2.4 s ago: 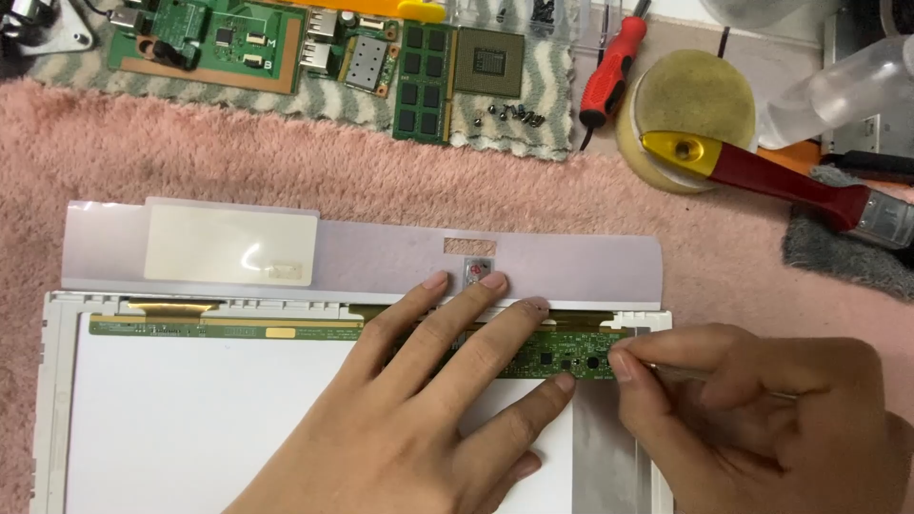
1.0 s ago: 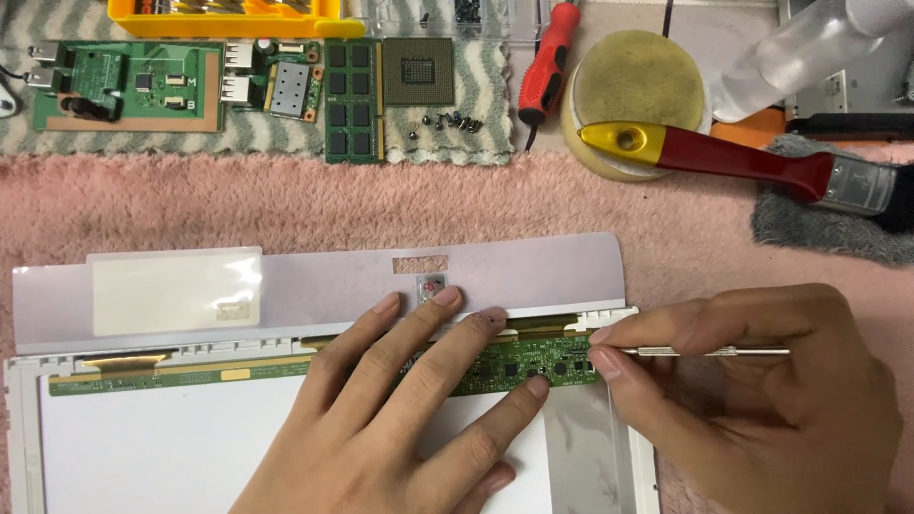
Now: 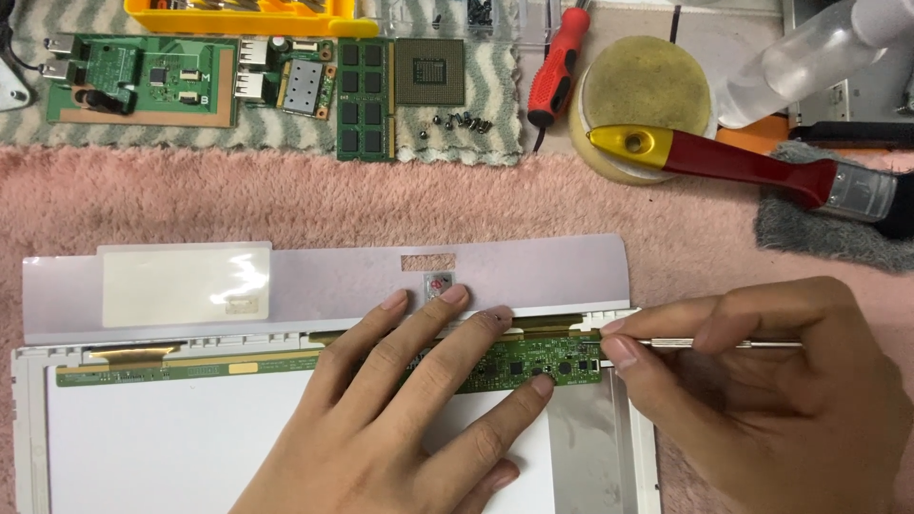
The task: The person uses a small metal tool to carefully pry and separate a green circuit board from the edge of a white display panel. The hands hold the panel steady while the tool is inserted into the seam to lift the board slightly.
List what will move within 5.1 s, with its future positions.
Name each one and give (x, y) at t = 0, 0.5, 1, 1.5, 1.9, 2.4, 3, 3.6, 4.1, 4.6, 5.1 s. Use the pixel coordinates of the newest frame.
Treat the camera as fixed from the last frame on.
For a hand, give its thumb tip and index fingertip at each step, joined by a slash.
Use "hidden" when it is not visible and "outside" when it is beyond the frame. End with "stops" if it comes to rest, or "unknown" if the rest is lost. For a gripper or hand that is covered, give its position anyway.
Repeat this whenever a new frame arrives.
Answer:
right hand: (617, 326)/(703, 343) (611, 323)/(695, 339) (610, 336)/(697, 341) (614, 333)/(704, 340) (609, 338)/(699, 341) (613, 336)/(699, 347) (607, 335)/(695, 350) (612, 341)/(705, 336) (607, 340)/(696, 336) (608, 344)/(699, 343) (615, 340)/(702, 336)

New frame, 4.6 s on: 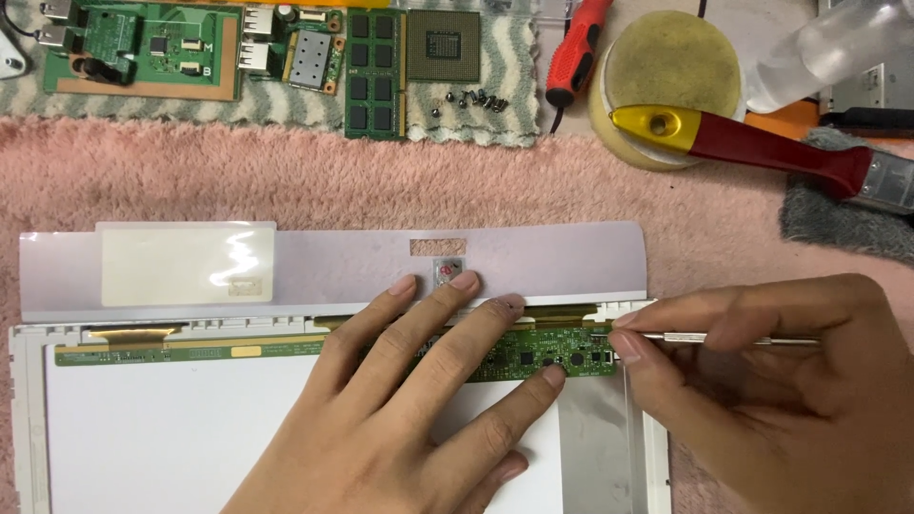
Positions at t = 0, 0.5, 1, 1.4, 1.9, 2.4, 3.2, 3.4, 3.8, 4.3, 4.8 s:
small silver precision screwdriver: (700, 338) (705, 337) (784, 317) (740, 285) (725, 300) (712, 323) (699, 332) stops
right hand: (623, 336)/(721, 338) (630, 332)/(724, 330) (683, 330)/(693, 331) (661, 316)/(884, 128) (652, 320)/(775, 185) (628, 338)/(721, 258) (641, 354)/(720, 244) (640, 352)/(719, 254) (640, 356)/(721, 252) (642, 358)/(712, 240) (636, 356)/(704, 245)

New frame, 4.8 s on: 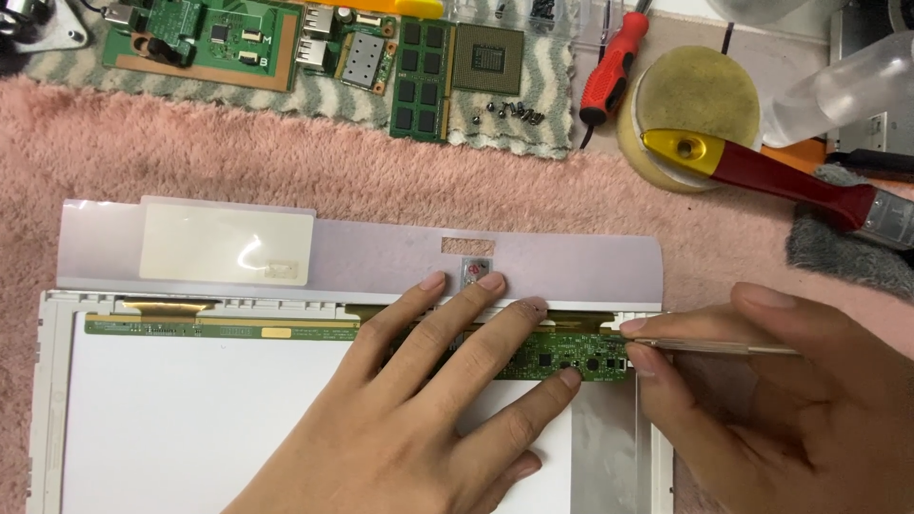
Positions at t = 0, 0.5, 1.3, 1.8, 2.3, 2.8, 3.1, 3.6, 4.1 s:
left hand: (548, 436)/(568, 379) (549, 439)/(570, 378) (547, 437)/(570, 378) (555, 445)/(571, 378) (552, 447)/(573, 378) (554, 450)/(574, 374) stops
right hand: (648, 365)/(722, 263) (650, 365)/(720, 272) (652, 363)/(730, 268) (653, 362)/(717, 272) (658, 343)/(723, 290) (632, 356)/(678, 359) (647, 354)/(734, 360) (644, 348)/(722, 362) (643, 351)/(724, 370)

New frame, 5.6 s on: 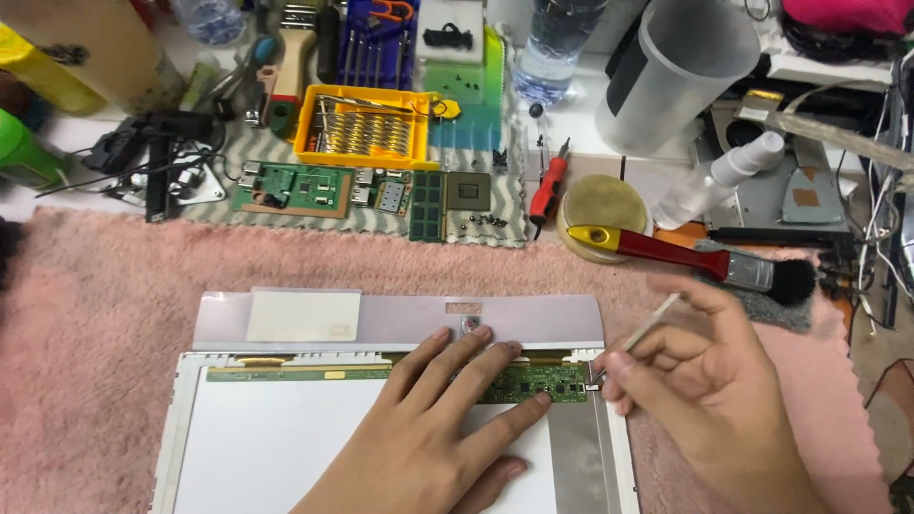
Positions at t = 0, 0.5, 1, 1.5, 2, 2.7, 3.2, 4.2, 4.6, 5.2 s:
small silver precision screwdriver: (638, 334) (624, 331) (613, 333) (605, 333) (596, 333) (599, 337) (596, 337) (609, 338) (615, 335) (615, 332)
right hand: (613, 369)/(642, 285) (594, 367)/(644, 288) (592, 382)/(629, 285) (586, 384)/(622, 292) (581, 387)/(611, 296) (580, 384)/(614, 294) (579, 385)/(615, 301) (589, 386)/(629, 299) (589, 376)/(634, 294) (588, 374)/(631, 291)

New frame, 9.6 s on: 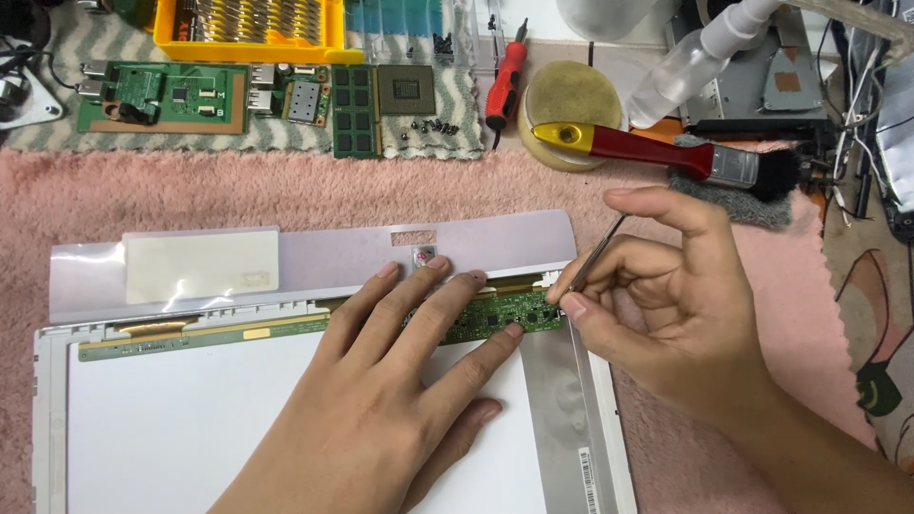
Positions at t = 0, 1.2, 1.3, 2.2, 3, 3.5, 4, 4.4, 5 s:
small silver precision screwdriver: (594, 256) (591, 252) (590, 249) (580, 255) (587, 245) (635, 246) (594, 233) (585, 238) (586, 236)
left hand: (508, 402)/(515, 333) (508, 402)/(515, 333) (507, 402)/(513, 333) (506, 402)/(513, 333) (496, 398)/(500, 337) (494, 391)/(492, 335) (488, 377)/(495, 334) (484, 371)/(501, 327) (478, 376)/(501, 332)
right hand: (569, 307)/(608, 205) (566, 309)/(599, 200) (567, 307)/(601, 197) (558, 313)/(589, 201) (563, 300)/(598, 191) (591, 290)/(659, 210) (563, 287)/(617, 160) (553, 290)/(586, 180) (554, 286)/(595, 171)

